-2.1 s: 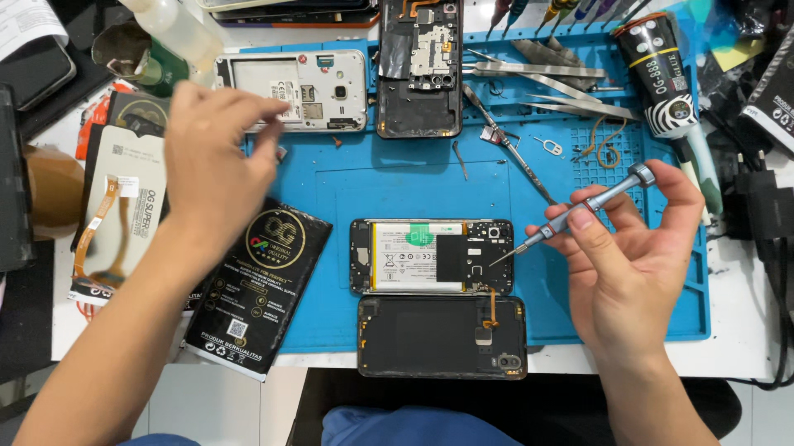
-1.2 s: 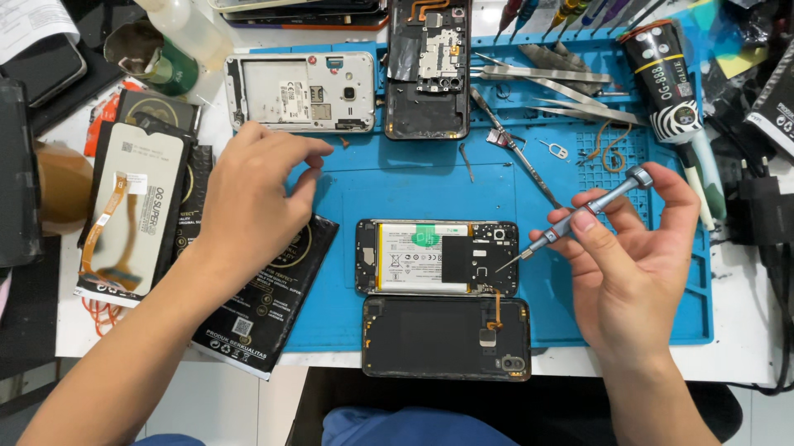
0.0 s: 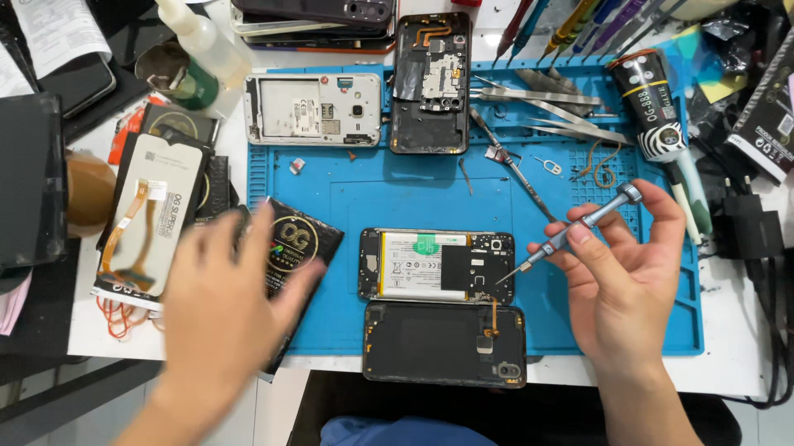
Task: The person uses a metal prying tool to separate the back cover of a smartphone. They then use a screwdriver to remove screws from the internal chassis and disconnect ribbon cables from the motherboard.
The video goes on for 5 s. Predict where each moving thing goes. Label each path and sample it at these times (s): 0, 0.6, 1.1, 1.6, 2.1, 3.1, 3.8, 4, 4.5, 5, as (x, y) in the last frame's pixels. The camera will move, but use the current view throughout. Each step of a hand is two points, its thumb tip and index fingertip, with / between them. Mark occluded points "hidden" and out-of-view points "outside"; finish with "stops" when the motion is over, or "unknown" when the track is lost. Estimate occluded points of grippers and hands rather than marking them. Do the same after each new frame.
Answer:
blue-grey precision screwdriver: (576, 229) (569, 235) (566, 237) (563, 237) (584, 233) (563, 309) (542, 321) (542, 317) (568, 309) (557, 278)
black and gold OG package: (283, 266) (260, 281) (147, 194) (152, 199) (145, 212) stops
left hand: (318, 259)/(263, 204) (300, 284)/(238, 230) (183, 192)/(121, 154) (195, 197)/(116, 149) (475, 315)/(471, 274) (469, 298)/(461, 298) (465, 300)/(460, 298) (471, 306)/(462, 296) (473, 296)/(467, 295) (461, 289)/(459, 297)
right hand: (574, 233)/(635, 189) (573, 234)/(630, 189) (572, 233)/(629, 189) (569, 233)/(627, 189) (568, 236)/(642, 192) (540, 305)/(630, 319) (539, 335)/(551, 326) (541, 334)/(553, 318) (558, 317)/(574, 309) (558, 285)/(569, 285)

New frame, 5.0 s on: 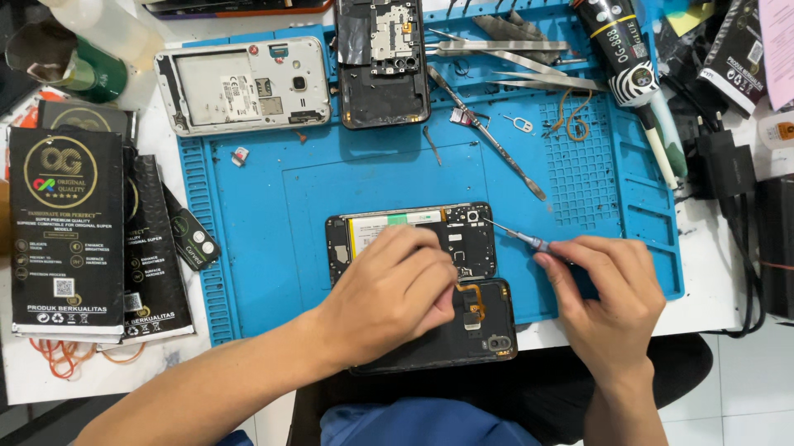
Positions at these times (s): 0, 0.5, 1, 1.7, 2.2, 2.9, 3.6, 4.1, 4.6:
black phone back cover with orange ribbon cable: (437, 332) (437, 332) (437, 332) (432, 338) (452, 348) (242, 241) (216, 244) (222, 262) (222, 262)
left hand: (444, 270)/(443, 279) (452, 304)/(465, 294) (431, 262)/(438, 241) (450, 423)/(480, 293) (462, 418)/(493, 308) (287, 252)/(152, 212) (267, 222)/(170, 197) (242, 149)/(226, 152) (217, 141)/(208, 150)
right hand: (543, 250)/(555, 249) (544, 254)/(556, 249) (506, 365)/(524, 328) (484, 377)/(505, 349) (495, 394)/(520, 391) (524, 266)/(540, 253) (531, 271)/(546, 258) stops

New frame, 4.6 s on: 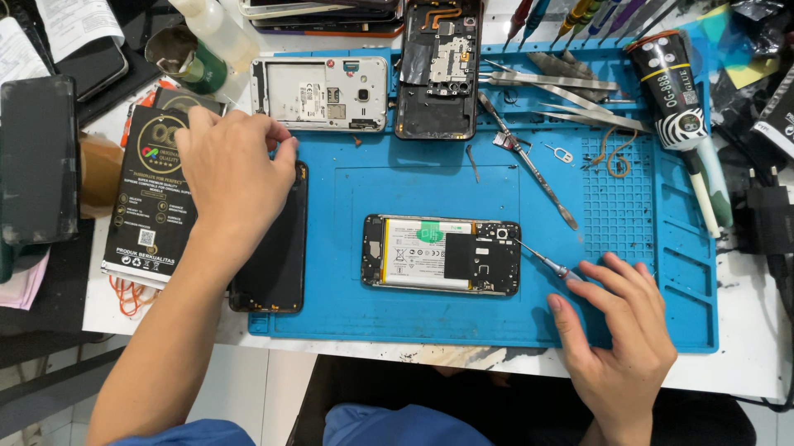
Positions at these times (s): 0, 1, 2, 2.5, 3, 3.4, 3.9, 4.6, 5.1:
blue-grey precision screwdriver: (566, 274) (566, 274) (598, 275) (555, 161) (517, 181) (496, 197) (491, 188) (485, 197) (480, 195)
open smartphone with white battery: (442, 255) (442, 255) (442, 253) (434, 247) (435, 241) (430, 236) (425, 231) (434, 243) (429, 237)
left hand: (287, 137)/(278, 144) (339, 178)/(332, 179) (438, 299)/(447, 218) (435, 309)/(440, 206) (441, 228)/(439, 194) (436, 216)/(428, 190) (426, 211)/(421, 186) (466, 275)/(452, 206) (446, 196)/(457, 160)
right hand: (555, 294)/(570, 285) (554, 295)/(569, 287) (622, 320)/(592, 309) (532, 186)/(529, 149) (507, 215)/(558, 172) (498, 225)/(525, 205) (495, 220)/(527, 200) (479, 229)/(513, 213) (481, 218)/(504, 214)

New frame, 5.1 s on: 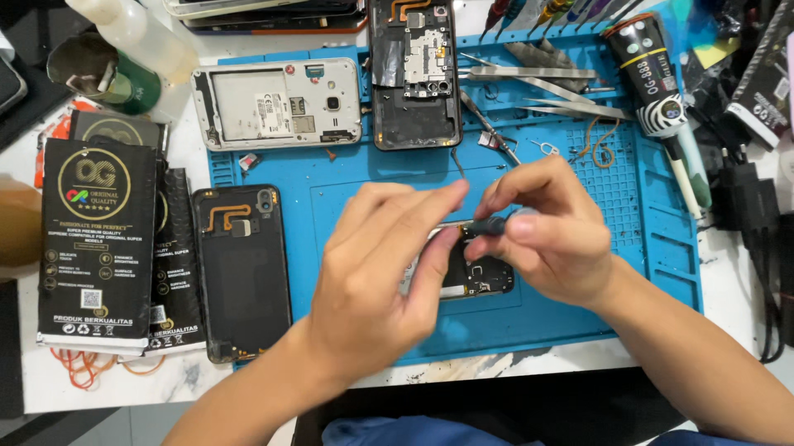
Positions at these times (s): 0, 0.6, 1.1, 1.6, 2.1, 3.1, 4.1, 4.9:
blue-grey precision screwdriver: (493, 227) (497, 213) (499, 212) (493, 221) (489, 210) (523, 219) (511, 272) (499, 289)
open smartphone with white battery: (437, 263) (437, 263) (424, 267) (424, 268) (428, 264) (428, 267) (429, 265) (418, 274)
left hand: (452, 228)/(461, 190) (514, 217)/(529, 177) (456, 241)/(463, 222) (468, 235)/(458, 233) (432, 232)/(451, 189) (458, 243)/(465, 218) (439, 256)/(435, 254) (262, 298)/(262, 287)
right hand: (479, 234)/(513, 238) (490, 226)/(517, 206) (506, 222)/(526, 195) (490, 231)/(514, 217) (533, 194)/(515, 191) (517, 230)/(570, 202) (502, 298)/(521, 266) (514, 298)/(512, 309)

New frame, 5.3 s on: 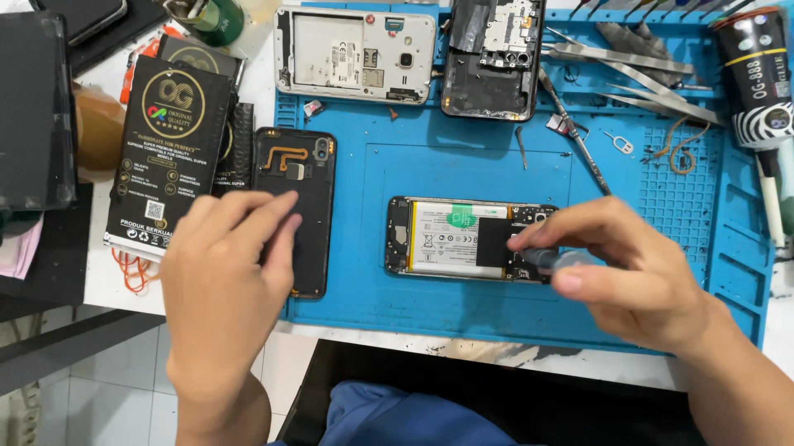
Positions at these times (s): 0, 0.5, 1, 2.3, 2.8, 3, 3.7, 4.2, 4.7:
blue-grey precision screwdriver: (548, 260) hidden hidden (677, 218) (645, 252) (635, 262) (622, 303) (626, 308) (621, 310)
left hand: (289, 214)/(294, 193) (553, 278)/(682, 226) (572, 245)/(654, 220) (542, 257)/(533, 254) (349, 239)/(365, 234) (314, 237)/(319, 238) (307, 224)/(311, 217) (305, 217)/(315, 203) (318, 216)/(328, 210)
right hand: (564, 286)/(543, 242) (591, 265)/(593, 273) (594, 257)/(560, 252) (634, 235)/outside (604, 268)/(708, 238) (598, 278)/(692, 248) (593, 310)/(617, 291) (606, 319)/(646, 296) (584, 340)/(686, 340)

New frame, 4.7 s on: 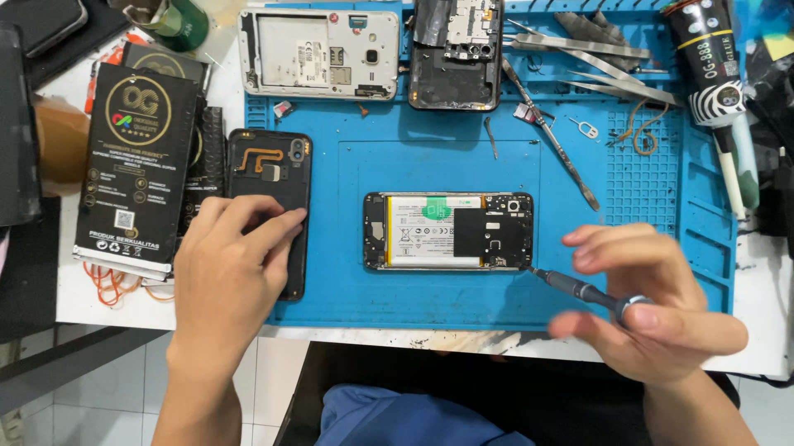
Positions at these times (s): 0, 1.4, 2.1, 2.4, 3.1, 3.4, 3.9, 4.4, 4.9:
blue-grey precision screwdriver: (587, 292) hidden hidden hidden (576, 270) (590, 266) (585, 278) (620, 267) (607, 245)
left hand: (291, 220)/(301, 213) (619, 275)/(661, 265) (528, 290)/(678, 254) (644, 285)/(662, 288) (617, 312)/(653, 215) (519, 254)/(521, 251) (506, 269)/(508, 257) (527, 273)/(524, 268) (490, 242)/(482, 247)
right hand: (556, 325)/(645, 316) (592, 285)/(609, 289) (578, 287)/(607, 298) (559, 308)/(593, 313) (599, 295)/(586, 247) (590, 277)/(627, 274) (580, 282)/(616, 299) (594, 276)/(714, 263) (580, 258)/(660, 241)

